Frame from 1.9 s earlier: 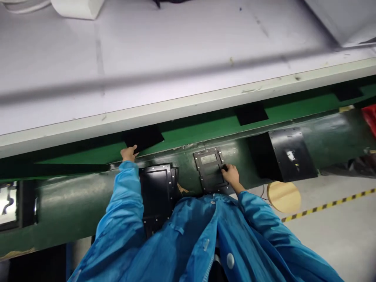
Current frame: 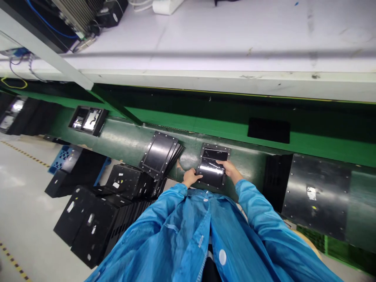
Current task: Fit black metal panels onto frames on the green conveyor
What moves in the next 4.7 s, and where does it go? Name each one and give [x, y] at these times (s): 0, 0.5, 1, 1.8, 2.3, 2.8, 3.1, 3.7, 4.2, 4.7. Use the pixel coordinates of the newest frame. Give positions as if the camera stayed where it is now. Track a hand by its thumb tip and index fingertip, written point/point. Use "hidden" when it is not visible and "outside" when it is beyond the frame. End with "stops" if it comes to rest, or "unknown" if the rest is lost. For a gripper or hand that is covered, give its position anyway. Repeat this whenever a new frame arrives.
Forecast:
glossy black panel: [210, 172] [212, 168] [212, 167] [210, 169] [211, 171] [211, 168] [209, 168] [210, 164] stops
black cover plate with yellow sticker: [159, 154] [159, 154] [159, 154] [159, 154] [159, 154] [159, 154] [159, 154] [161, 152] [167, 153] [166, 149]
left hand: [202, 176]/[196, 174] [201, 175]/[195, 175] [199, 181]/[195, 178] [197, 185]/[192, 183] [205, 154]/[204, 149] [207, 151]/[204, 148] [200, 147]/[199, 144] [156, 154]/[147, 149] [173, 162]/[166, 151] [165, 159]/[165, 152]
right hand: [215, 160]/[217, 160] [219, 162]/[226, 159] [218, 186]/[224, 185] [216, 188]/[222, 190] [223, 157]/[226, 153] [224, 154]/[226, 153] [222, 153]/[227, 151] [181, 170]/[181, 170] [173, 157]/[175, 159] [185, 153]/[187, 152]

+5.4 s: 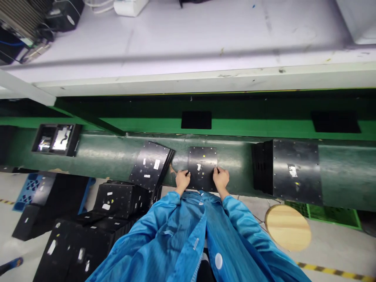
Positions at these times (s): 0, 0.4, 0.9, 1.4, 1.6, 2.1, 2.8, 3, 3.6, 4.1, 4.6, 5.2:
black cover plate with yellow sticker: [202, 168] [215, 166] [303, 174] [299, 172] stops
black slotted frame: hidden hidden hidden hidden hidden [202, 166] [190, 161] [186, 163] [207, 161] [207, 162] [206, 165] [203, 163]
glossy black panel: [196, 120] [196, 120] [196, 120] [196, 120] [196, 120] [196, 120] [196, 120] [196, 120] [196, 120] [196, 120] [197, 133] [197, 150]
black cover plate with white labels: [150, 164] [150, 164] [150, 164] [153, 162] [158, 163] [196, 165] [185, 164] [177, 161] [152, 161] stops
left hand: [190, 174]/[189, 172] [205, 171]/[204, 170] [281, 182]/[278, 173] [147, 162]/[135, 159] [154, 163]/[141, 160] unknown
right hand: [216, 168]/[217, 168] [234, 164]/[233, 169] [334, 173]/[327, 178] [227, 159]/[228, 159] [169, 163]/[172, 164] [194, 160]/[198, 160] [184, 159]/[190, 157] [182, 160]/[187, 157] [216, 150]/[215, 153] [216, 157]/[220, 157] [214, 168]/[218, 168] [202, 155]/[197, 156]

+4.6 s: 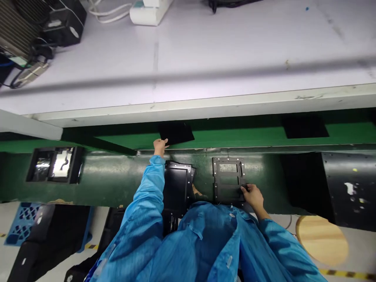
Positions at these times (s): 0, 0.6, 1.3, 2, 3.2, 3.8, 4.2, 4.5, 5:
glossy black panel: [203, 144] [216, 169] [223, 186] [222, 182] [224, 181] [223, 179] [225, 184] stops
right hand: [242, 186]/[245, 185] [241, 182]/[233, 182] [233, 173]/[235, 172] [232, 174]/[235, 171] [241, 201]/[246, 201] [240, 199]/[245, 202] [241, 176]/[242, 169] [235, 167]/[235, 162] [234, 166]/[235, 164]

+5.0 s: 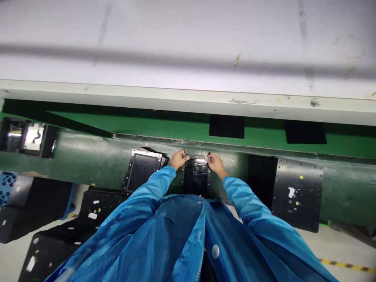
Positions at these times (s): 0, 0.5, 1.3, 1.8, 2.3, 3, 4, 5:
black cover plate with white labels: [142, 173] [143, 171] [185, 174] [193, 176] [208, 179] hidden [296, 193] [296, 193]
plain black cover plate: hidden hidden [141, 176] [141, 176] [141, 176] [141, 176] [166, 174] [154, 174]
left hand: [187, 158]/[185, 156] [161, 174]/[146, 164] [173, 181]/[174, 177] unknown
right hand: [205, 159]/[207, 157] [208, 168]/[213, 163] [198, 181]/[194, 181] [210, 182]/[210, 179] [227, 179]/[227, 185] unknown

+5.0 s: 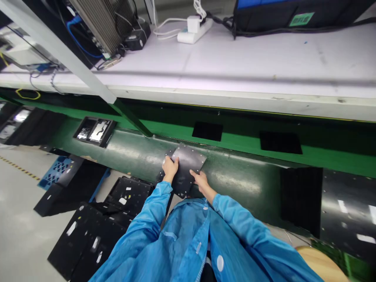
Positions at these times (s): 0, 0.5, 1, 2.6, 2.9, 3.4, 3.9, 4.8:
glossy black panel: [207, 131] [207, 131] [207, 131] [192, 124] [206, 132] [239, 178] [236, 174] [246, 177]
plain black cover plate: [187, 169] [219, 178] [212, 175] [175, 169] stops
left hand: [178, 159]/[172, 158] [220, 177]/[220, 172] [207, 171]/[208, 173] [184, 130]/[179, 129] [196, 143]/[194, 141] [218, 191]/[215, 185] [216, 192]/[215, 190] [224, 191]/[222, 193]
right hand: [191, 170]/[192, 170] [220, 174]/[221, 174] [209, 167]/[216, 168] [238, 175]/[241, 175] [226, 170]/[225, 171] [231, 175]/[230, 176] [245, 168]/[233, 171] [258, 181]/[252, 176]

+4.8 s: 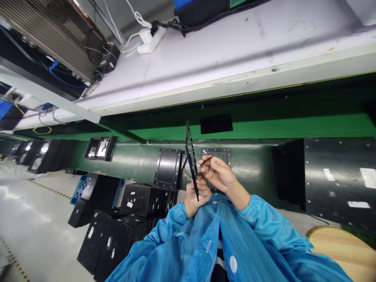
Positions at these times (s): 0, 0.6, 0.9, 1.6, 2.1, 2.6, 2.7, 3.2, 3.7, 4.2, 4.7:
glossy black panel: [192, 161] [202, 160] [207, 165] [214, 174] [215, 169] stops
left hand: [197, 178]/[197, 181] [199, 178]/[199, 180] [206, 177]/[206, 175] [204, 183]/[200, 185] [204, 182]/[200, 183] [206, 185]/[201, 185] [206, 185]/[201, 186] [206, 185]/[202, 187] [206, 155]/[203, 151] [208, 154]/[205, 152] [182, 170]/[170, 160]
right hand: [207, 162]/[205, 159] [212, 153]/[210, 161] [229, 155]/[213, 162] unknown

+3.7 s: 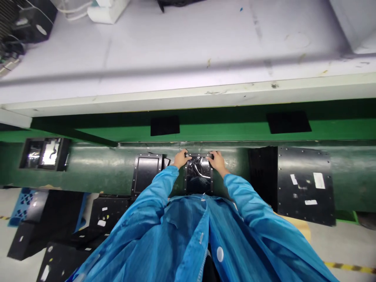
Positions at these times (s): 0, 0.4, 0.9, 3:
left hand: [190, 158]/[187, 153] [191, 157]/[188, 154] [165, 176]/[150, 167] [275, 188]/[274, 172]
right hand: [208, 157]/[211, 153] [208, 156]/[210, 154] [210, 164]/[213, 161] unknown

